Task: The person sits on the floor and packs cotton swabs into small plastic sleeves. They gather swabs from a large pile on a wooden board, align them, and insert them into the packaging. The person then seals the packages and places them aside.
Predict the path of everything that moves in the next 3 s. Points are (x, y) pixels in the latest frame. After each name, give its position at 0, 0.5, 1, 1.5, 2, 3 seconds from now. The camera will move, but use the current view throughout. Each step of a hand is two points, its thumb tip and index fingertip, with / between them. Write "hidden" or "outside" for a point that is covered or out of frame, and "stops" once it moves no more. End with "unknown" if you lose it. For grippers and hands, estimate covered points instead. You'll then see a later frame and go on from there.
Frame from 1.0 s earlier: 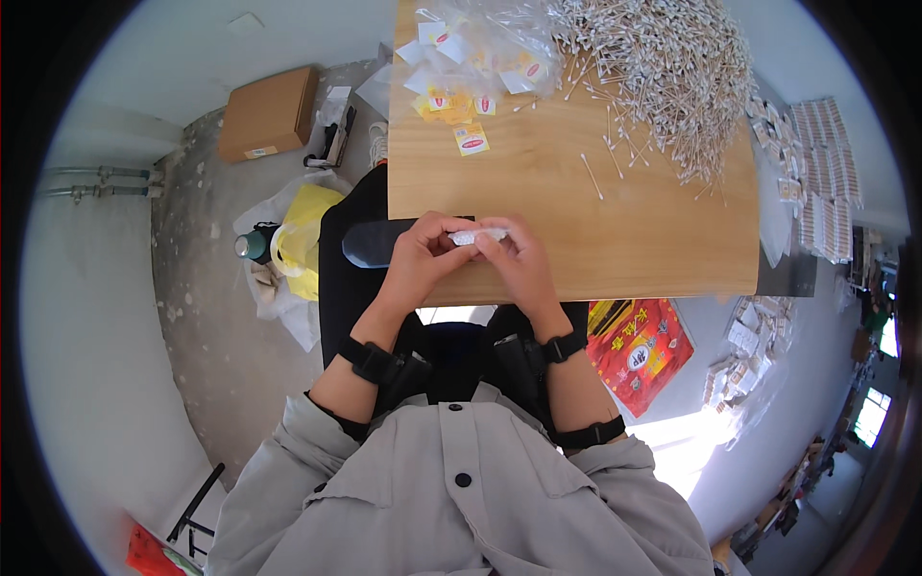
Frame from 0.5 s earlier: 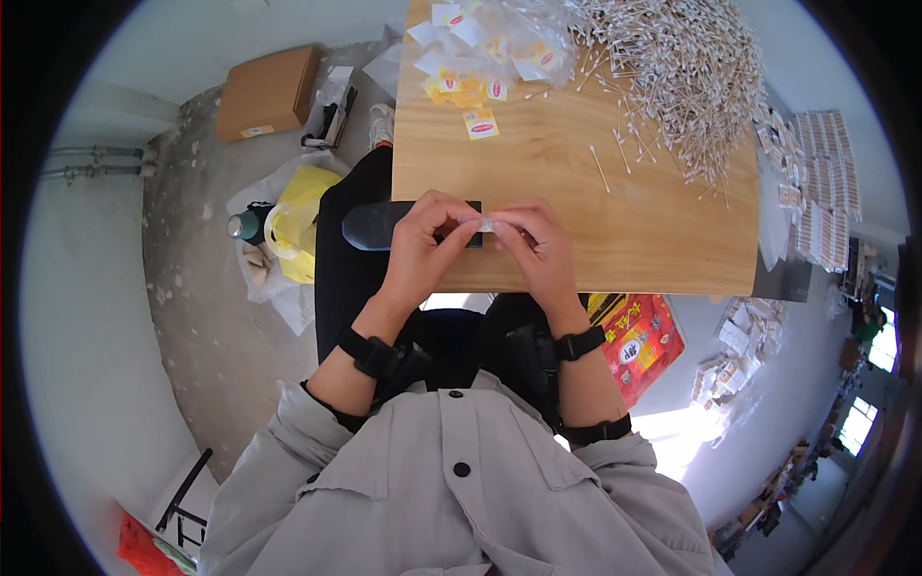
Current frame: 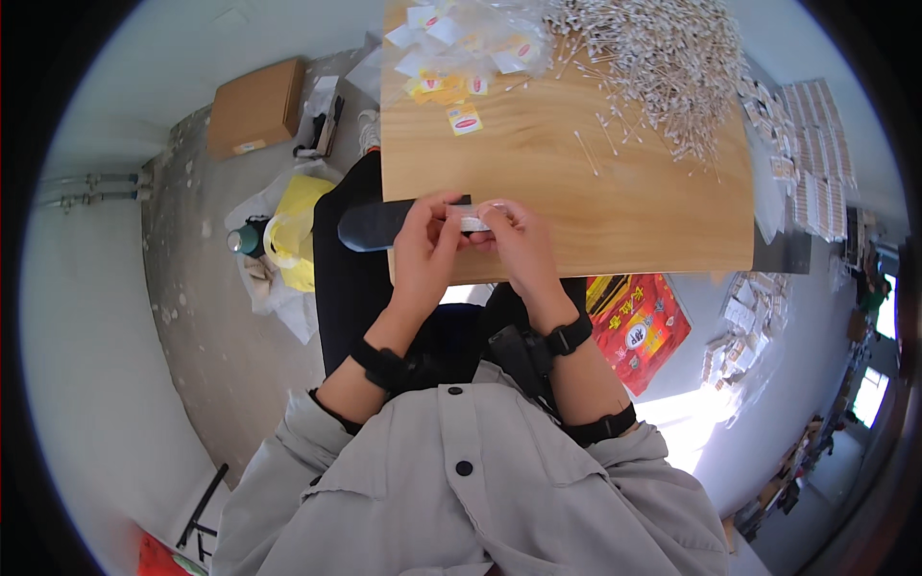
small clear packet of cotton swabs: (473, 223) (480, 214) (465, 213) (463, 209) (490, 194) (526, 289)
left hand: (460, 219)/(464, 208) (471, 231)/(474, 208) (464, 224)/(461, 205) (458, 220)/(458, 202) (453, 230)/(425, 194) (564, 300)/(558, 270)
right hand: (486, 205)/(473, 210) (520, 198)/(518, 181) (484, 218)/(481, 207) (482, 214)/(481, 207) (517, 203)/(506, 189) (545, 275)/(494, 240)

